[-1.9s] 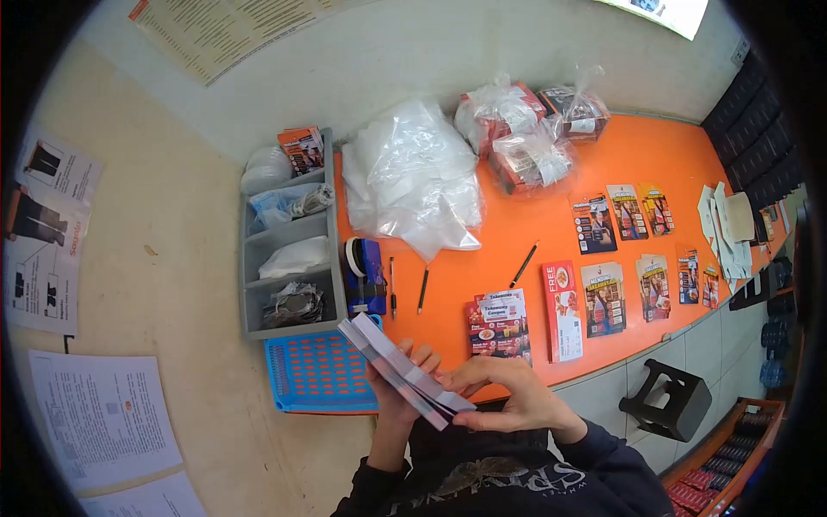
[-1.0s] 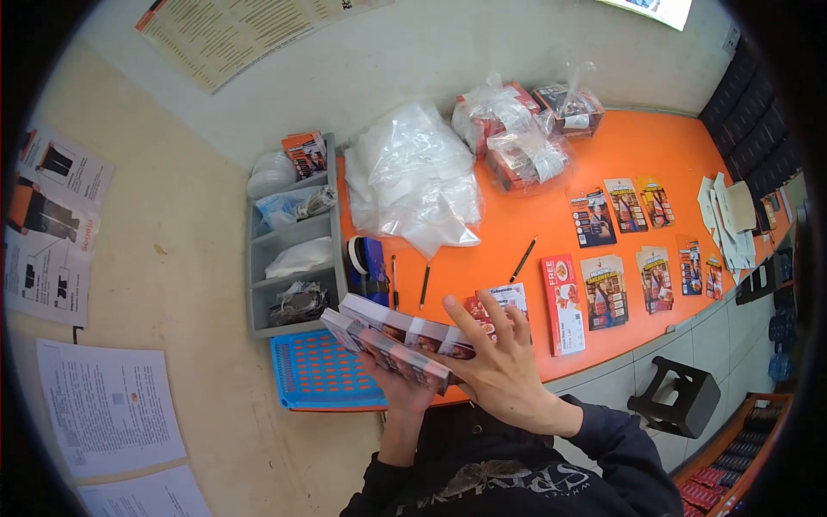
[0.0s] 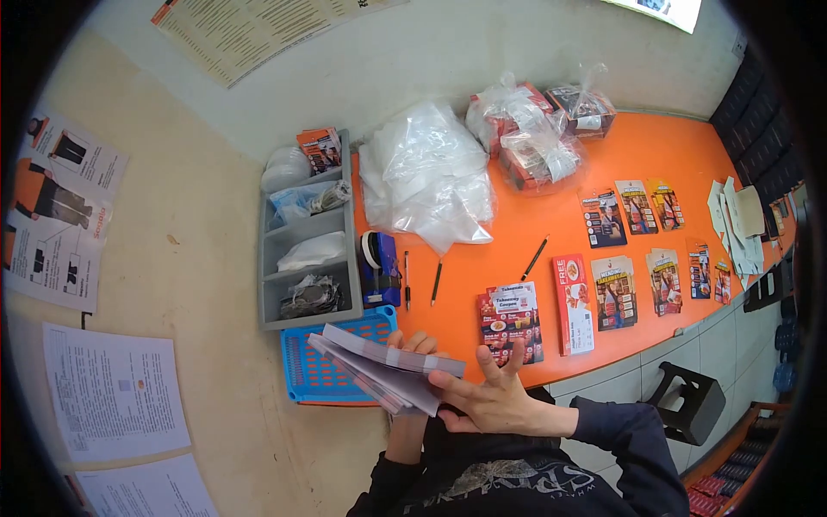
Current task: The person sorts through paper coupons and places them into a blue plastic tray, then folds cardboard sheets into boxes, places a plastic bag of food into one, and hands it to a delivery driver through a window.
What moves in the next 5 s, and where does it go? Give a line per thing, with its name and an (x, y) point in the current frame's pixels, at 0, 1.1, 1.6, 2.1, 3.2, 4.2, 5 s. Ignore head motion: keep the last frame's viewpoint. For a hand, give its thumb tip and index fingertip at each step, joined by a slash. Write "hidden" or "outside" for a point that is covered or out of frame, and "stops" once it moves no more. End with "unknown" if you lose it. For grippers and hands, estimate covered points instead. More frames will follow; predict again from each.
stack of navy and orange coupons: (392, 354) (468, 341) (461, 333) (489, 304) (437, 311) (435, 342) (429, 343)
thin stack of red coupons: (366, 376) (452, 362) (436, 363) (431, 360) (425, 360) hidden hidden
left hand: (370, 351)/(388, 350) (461, 369)/(438, 337) (444, 371)/(413, 333) (417, 375)/(386, 342) (415, 334)/(403, 317) (439, 359)/(405, 346) (430, 351)/(403, 338)
right hand: (436, 416)/(432, 383) (477, 336)/(459, 332) (482, 328)/(466, 323) (507, 299)/(488, 290) (453, 318)/(450, 299) (448, 343)/(464, 307) (438, 344)/(443, 317)

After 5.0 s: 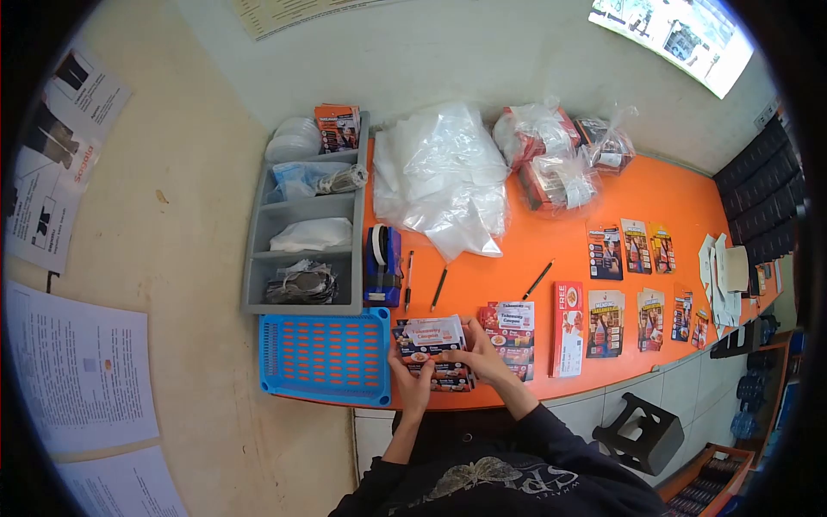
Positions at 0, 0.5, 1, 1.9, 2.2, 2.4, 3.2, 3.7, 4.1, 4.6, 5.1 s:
stack of navy and orange coupons: (432, 352) (436, 352) (431, 346) (479, 359) (475, 355) (472, 354) (465, 355) (446, 350) (447, 351) (447, 351) hidden
stack of red takeaway coupons: (509, 339) (509, 339) (509, 339) (509, 332) (508, 331) (506, 332) (507, 331) (510, 330) (533, 345) (530, 347) (443, 349)
left hand: (430, 359)/(401, 342) (439, 367)/(410, 349) (437, 354)/(413, 336) (476, 367)/(473, 351) (471, 363)/(470, 352) (467, 361)/(466, 350) (463, 363)/(457, 347) (449, 360)/(414, 341) (522, 353)/(515, 327) (518, 351)/(514, 337) (439, 360)/(412, 340)
right hand: (444, 354)/(450, 327) (446, 365)/(447, 332) (442, 352)/(447, 327) (504, 343)/(530, 337) (504, 335)/(525, 330) (499, 339)/(521, 332) (508, 331)/(525, 323) (516, 339)/(529, 323) (532, 354)/(542, 341) (531, 353)/(541, 340) (454, 362)/(471, 331)

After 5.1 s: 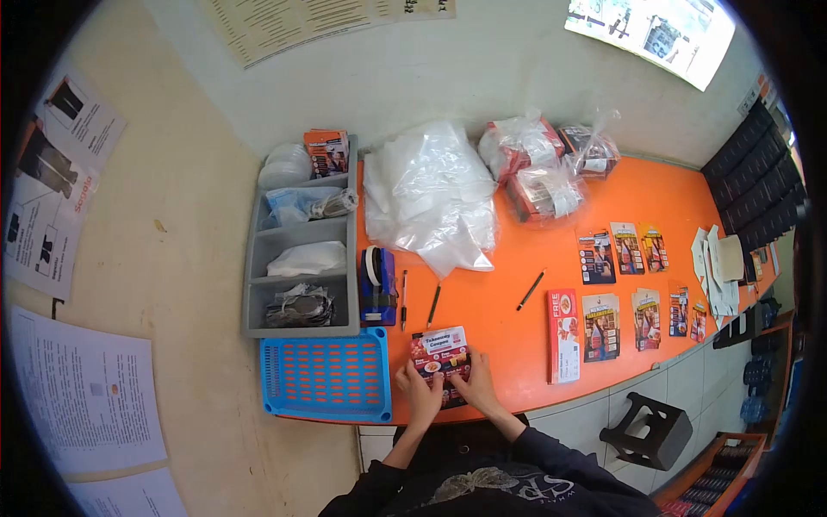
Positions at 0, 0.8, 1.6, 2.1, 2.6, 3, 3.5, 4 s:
stack of red takeaway coupons: (441, 363) (440, 372) (473, 356) (496, 361) (482, 354) (492, 348) (493, 351) (493, 342)
left hand: (437, 374)/(410, 356) (436, 370)/(418, 368) (463, 371)/(446, 349) (493, 373)/(479, 349) (496, 368)/(477, 341) (494, 367)/(477, 338) (491, 367)/(472, 339) (493, 361)/(470, 332)
right hand: (452, 375)/(467, 345) (436, 362)/(451, 355) (474, 371)/(484, 336) (494, 377)/(508, 338) (475, 370)/(487, 322) (462, 359)/(470, 315) (503, 367)/(510, 336) (498, 363)/(509, 333)

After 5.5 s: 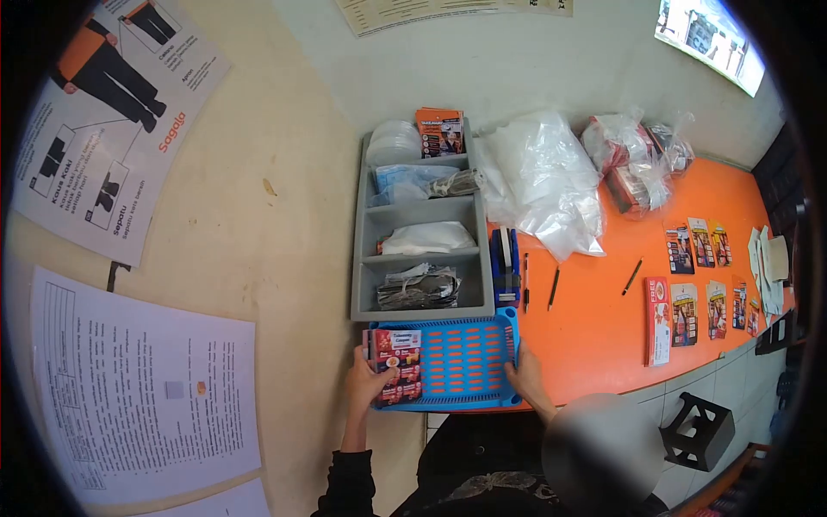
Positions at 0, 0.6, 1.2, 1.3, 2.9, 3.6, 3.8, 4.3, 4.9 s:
stack of red takeaway coupons: (395, 366) (393, 363) (394, 362) (393, 360) (457, 356) stops
stack of beige flyers: (685, 314) (685, 314) (685, 314) (685, 314) hidden (674, 313) (695, 303) (701, 312) (693, 328)
right hand: (509, 362)/(514, 341) (510, 361)/(516, 336) (426, 385)/(429, 361) (413, 371)/(422, 347) unknown

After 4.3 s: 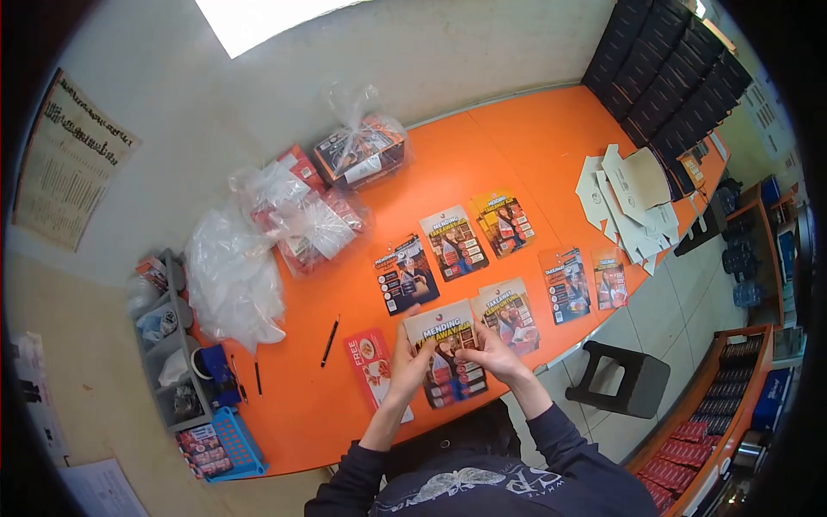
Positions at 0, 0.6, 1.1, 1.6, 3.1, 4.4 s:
stack of beige flyers: (446, 354) (452, 370) (377, 292) (352, 301) (355, 359) (397, 344)
left hand: (434, 341)/(415, 311) (438, 368)/(431, 360) (370, 305)/(361, 293) (343, 314)/(335, 306) (351, 371)/(339, 355) (387, 357)/(379, 341)
right hand: (459, 353)/(453, 327) (462, 363)/(460, 353) (429, 270)/(431, 260) (389, 284)/(425, 248) (387, 294)/(412, 260) (441, 264)/(477, 236)

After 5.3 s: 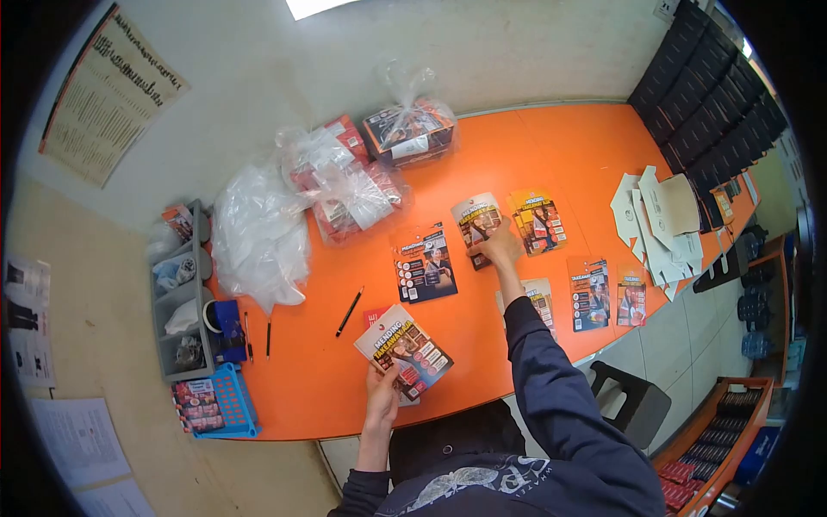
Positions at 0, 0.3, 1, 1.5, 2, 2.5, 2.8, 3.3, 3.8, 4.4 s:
stack of beige flyers: (403, 352) (403, 355) (433, 357) (433, 352) (462, 346) (465, 363) (467, 367) (470, 374) (415, 383) (357, 389)
stack of beige flyers: (481, 230) (487, 234) (503, 316) (467, 352) (460, 342) (461, 362) (464, 367) (467, 374) (415, 383) (364, 386)
stack of navy flyers with orange tops: (424, 264) (424, 264) (424, 264) (424, 264) (424, 264) (424, 264) (424, 264) (424, 264) (424, 264) (409, 272)
left hand: (396, 363)/(388, 348) (396, 368)/(387, 352) (422, 364)/(412, 341) (444, 362)/(432, 344) (409, 349)/(391, 335) (458, 368)/(445, 354) (458, 367)/(454, 364) (455, 365)/(451, 337) (403, 382)/(399, 351) (341, 394)/(339, 369)
right hand: (472, 254)/(503, 222) (484, 243)/(514, 227) (518, 327)/(525, 306) (480, 364)/(487, 346) (482, 367)/(480, 352) (478, 371)/(482, 359) (475, 367)/(479, 361) (482, 387)/(478, 353) (450, 354)/(459, 320) (388, 263)/(406, 245)

